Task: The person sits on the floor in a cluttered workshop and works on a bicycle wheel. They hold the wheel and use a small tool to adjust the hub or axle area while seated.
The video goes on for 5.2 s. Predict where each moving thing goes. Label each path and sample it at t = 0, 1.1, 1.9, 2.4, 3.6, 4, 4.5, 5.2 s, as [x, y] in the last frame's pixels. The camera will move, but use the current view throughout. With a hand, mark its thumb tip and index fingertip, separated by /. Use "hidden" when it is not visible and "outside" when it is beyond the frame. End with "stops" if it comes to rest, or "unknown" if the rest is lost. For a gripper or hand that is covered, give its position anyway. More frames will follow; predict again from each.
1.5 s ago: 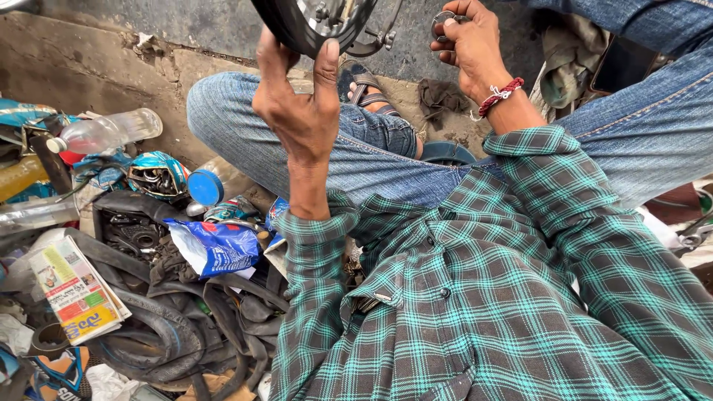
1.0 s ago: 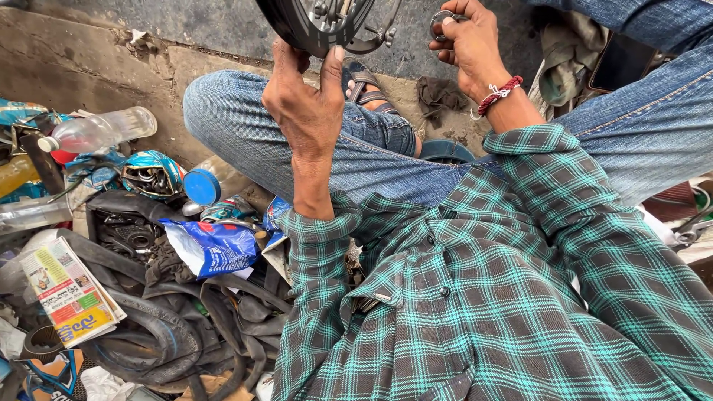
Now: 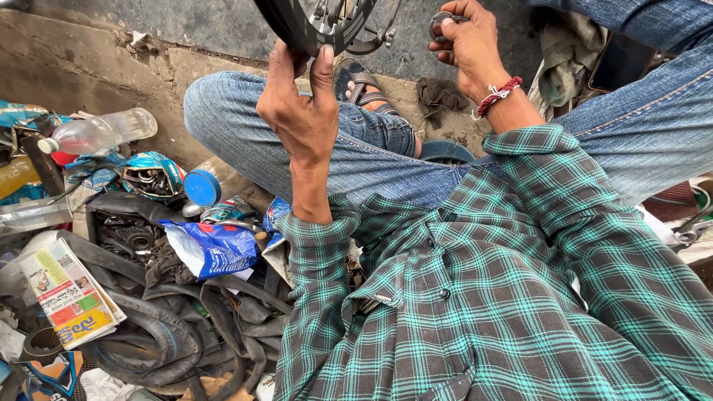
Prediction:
round metal spoke wrench: [444, 25] [442, 9] [437, 19] [436, 14] [425, 18] [426, 19] [427, 18] [432, 14]
left hand: [328, 49]/[300, 27] [347, 55]/[313, 29] [346, 54]/[321, 39] [346, 54]/[330, 52] [346, 53]/[325, 40] [343, 54]/[327, 43] [357, 61]/[328, 41] [342, 55]/[313, 34]
right hand: [447, 23]/[443, 13] [449, 8]/outside [440, 19]/[439, 7] [439, 7]/outside [430, 12]/[426, 2] [432, 14]/[426, 3] [433, 11]/outside [440, 5]/outside

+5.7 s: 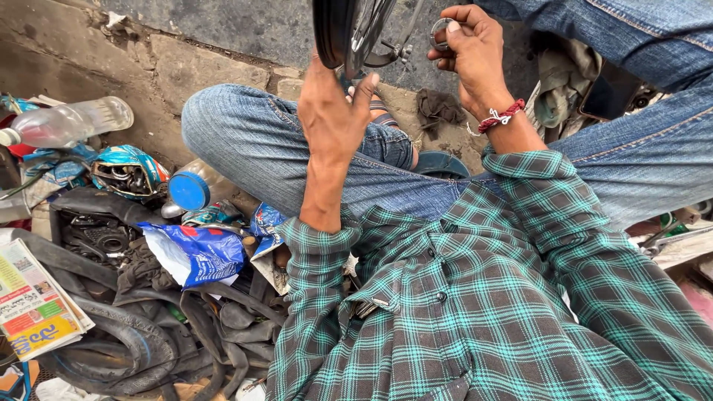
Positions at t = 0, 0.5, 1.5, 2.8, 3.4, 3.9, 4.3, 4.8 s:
round metal spoke wrench: [442, 33] [442, 33] [438, 33] hidden [405, 6] [403, 2] outside hidden
left hand: [375, 72]/[333, 40] [370, 71]/[345, 51] [368, 67]/[347, 55] [366, 67]/[345, 49] [367, 67]/[347, 54] [365, 67]/[342, 46] stops
right hand: [451, 23]/[442, 17] [451, 23]/[442, 17] [439, 24]/[433, 8] [387, 5]/[390, 9] outside/[403, 2] outside [388, 13]/outside [389, 16]/[386, 5]

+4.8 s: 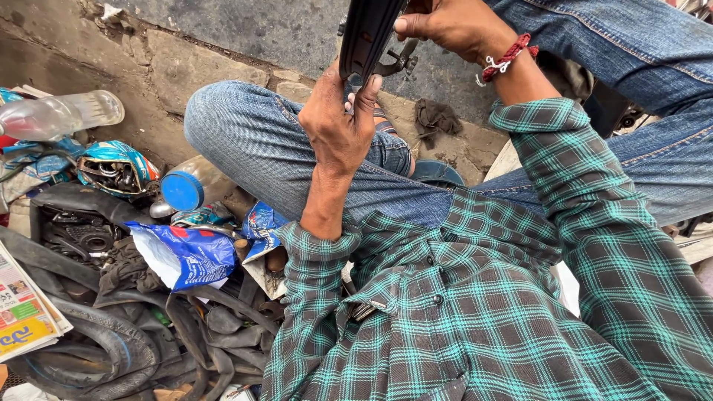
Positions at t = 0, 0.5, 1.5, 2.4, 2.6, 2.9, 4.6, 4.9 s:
right hand: [397, 28]/[394, 17] [378, 32]/[384, 12] outside/[430, 14] [395, 19]/[397, 16] [390, 21]/[393, 20] unknown

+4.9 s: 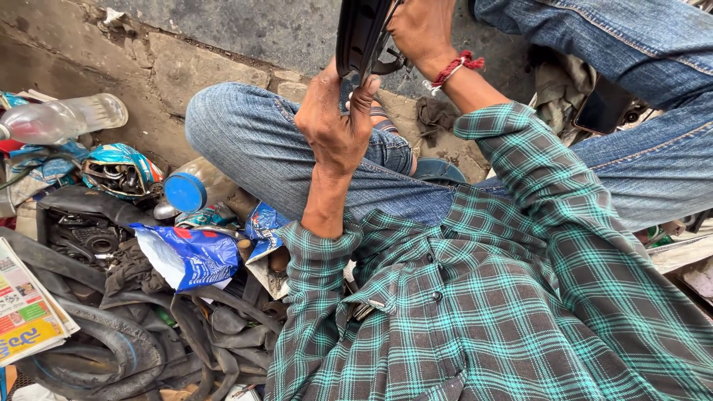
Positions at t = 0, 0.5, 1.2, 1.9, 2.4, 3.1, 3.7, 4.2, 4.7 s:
left hand: [378, 77]/[353, 56] [383, 83]/[338, 47] [378, 76]/[347, 47] [376, 76]/[351, 54] [379, 76]/[354, 59] [380, 76]/[354, 52] [384, 73]/[359, 61] stops

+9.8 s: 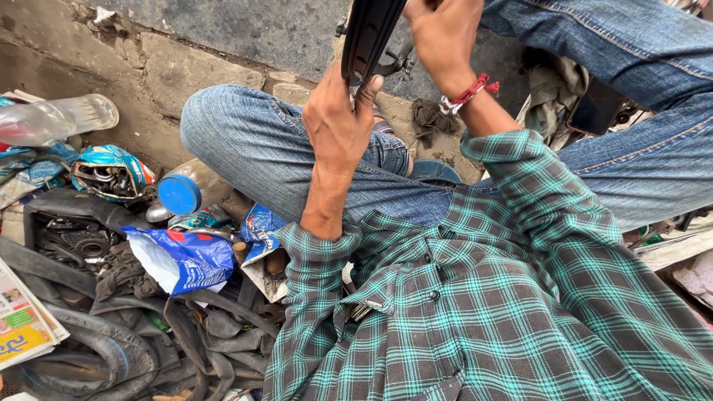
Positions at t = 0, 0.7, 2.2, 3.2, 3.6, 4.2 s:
right hand: outside/[423, 17] [401, 7]/[406, 18] unknown

